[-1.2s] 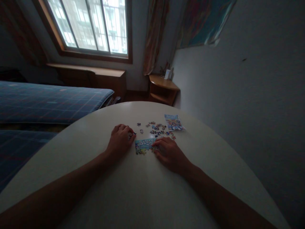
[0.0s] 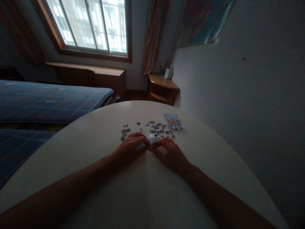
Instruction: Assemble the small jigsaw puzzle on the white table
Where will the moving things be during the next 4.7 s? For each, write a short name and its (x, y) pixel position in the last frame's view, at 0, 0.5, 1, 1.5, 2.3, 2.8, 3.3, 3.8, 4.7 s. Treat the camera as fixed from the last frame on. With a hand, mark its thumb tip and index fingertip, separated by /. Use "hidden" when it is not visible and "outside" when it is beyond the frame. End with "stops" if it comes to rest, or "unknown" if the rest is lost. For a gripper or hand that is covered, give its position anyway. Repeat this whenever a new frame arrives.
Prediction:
partly assembled blue puzzle section: (145, 145) (145, 145) (145, 145) (145, 145) (152, 143) (156, 146) (150, 145) stops
small dark jigsaw piece: (150, 148) (153, 149) (154, 151) (153, 150) (152, 150) (158, 153) (158, 152) hidden hidden
left hand: (148, 147)/(149, 147) (144, 149)/(150, 148) (143, 147)/(150, 147) (143, 147)/(150, 146) (144, 150)/(151, 149) (146, 154)/(154, 153) (136, 137)/(139, 133) (125, 130)/(127, 126) (129, 127)/(130, 125)
right hand: (154, 150)/(151, 147) (155, 146)/(153, 146) (154, 147)/(152, 148) (154, 153)/(154, 148) (167, 141)/(166, 138) (167, 138)/(165, 135) (164, 139)/(163, 135) (158, 145)/(157, 139) (158, 144)/(157, 139)

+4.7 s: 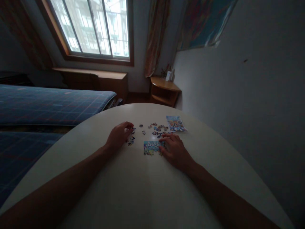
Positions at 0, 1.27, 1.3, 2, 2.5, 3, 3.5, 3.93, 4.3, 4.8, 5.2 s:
orange and dark jigsaw piece cluster: (131, 142) (139, 138) (139, 138) (142, 139) (153, 158) (152, 161) (152, 161) (152, 161) (152, 164) stops
blue jigsaw piece: hidden hidden hidden hidden hidden hidden (131, 143) (133, 145) (136, 151) (151, 153) (158, 150)
left hand: (132, 129)/(133, 127) (137, 134)/(137, 132) (137, 134)/(137, 132) (140, 139)/(141, 139) (150, 156)/(152, 159) (136, 136)/(137, 134) (126, 146)/(127, 143) (128, 146)/(130, 145) (131, 151)/(134, 151) (147, 154)/(146, 154) (152, 161)/(155, 146)
right hand: (161, 146)/(159, 141) (160, 147)/(159, 141) (160, 147)/(159, 141) (161, 147)/(160, 141) (161, 146)/(160, 141) (158, 149)/(157, 144) (154, 163)/(153, 161) (154, 163)/(153, 162) (153, 166)/(153, 165) (155, 156)/(153, 150) (161, 146)/(158, 145)

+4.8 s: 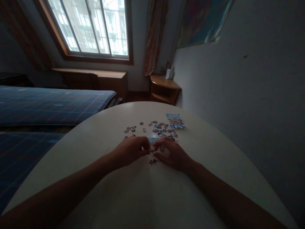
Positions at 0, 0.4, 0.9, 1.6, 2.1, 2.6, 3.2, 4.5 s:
blue jigsaw piece: (152, 150) (159, 147) (162, 151) hidden hidden (165, 159) stops
multicolored jigsaw piece: hidden hidden hidden hidden hidden hidden (128, 131) (155, 147)
left hand: (148, 151)/(147, 151) (153, 158)/(156, 143) (129, 136)/(129, 131) (125, 139)/(125, 138) (125, 141)/(124, 140) (126, 131)/(124, 130) (127, 132)/(126, 132) (154, 147)/(152, 147)
right hand: (155, 153)/(153, 147) (161, 143)/(158, 142) (166, 149)/(162, 150) (166, 155)/(164, 157) (166, 154)/(164, 156) (166, 154)/(164, 155) (166, 154)/(163, 155) (159, 148)/(156, 146)

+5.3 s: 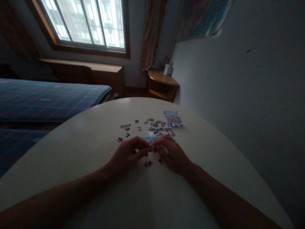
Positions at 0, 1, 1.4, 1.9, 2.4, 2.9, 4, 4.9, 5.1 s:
left hand: (149, 150)/(147, 148) (143, 150)/(147, 150) stops
right hand: (157, 145)/(153, 148) (160, 142)/(155, 138) (156, 147)/(152, 145) (156, 148)/(151, 146) (156, 145)/(153, 143) (156, 152)/(154, 147) (154, 158)/(153, 153) (151, 154)/(151, 151) (151, 153)/(151, 150)

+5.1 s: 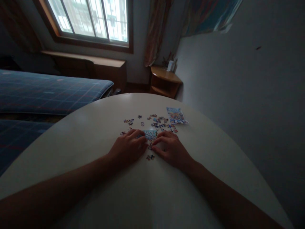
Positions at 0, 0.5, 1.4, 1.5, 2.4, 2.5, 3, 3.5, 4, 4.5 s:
right hand: (153, 148)/(152, 145) (151, 144)/(151, 142) (157, 145)/(156, 142) (160, 145)/(159, 142) (159, 144)/(156, 141) (158, 144)/(156, 141) (158, 145)/(157, 142) (157, 149)/(156, 146) (158, 148)/(158, 145) (172, 133)/(169, 130)

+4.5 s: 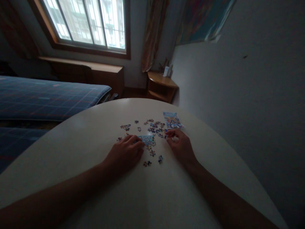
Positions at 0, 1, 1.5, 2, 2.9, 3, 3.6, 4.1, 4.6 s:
right hand: (169, 137)/(166, 135) (179, 134)/(174, 131) (174, 135)/(170, 133) (166, 136)/(166, 130) (174, 135)/(170, 131) (173, 134)/(169, 131) (175, 134)/(171, 132) (174, 134)/(172, 134) (171, 136)/(171, 135)

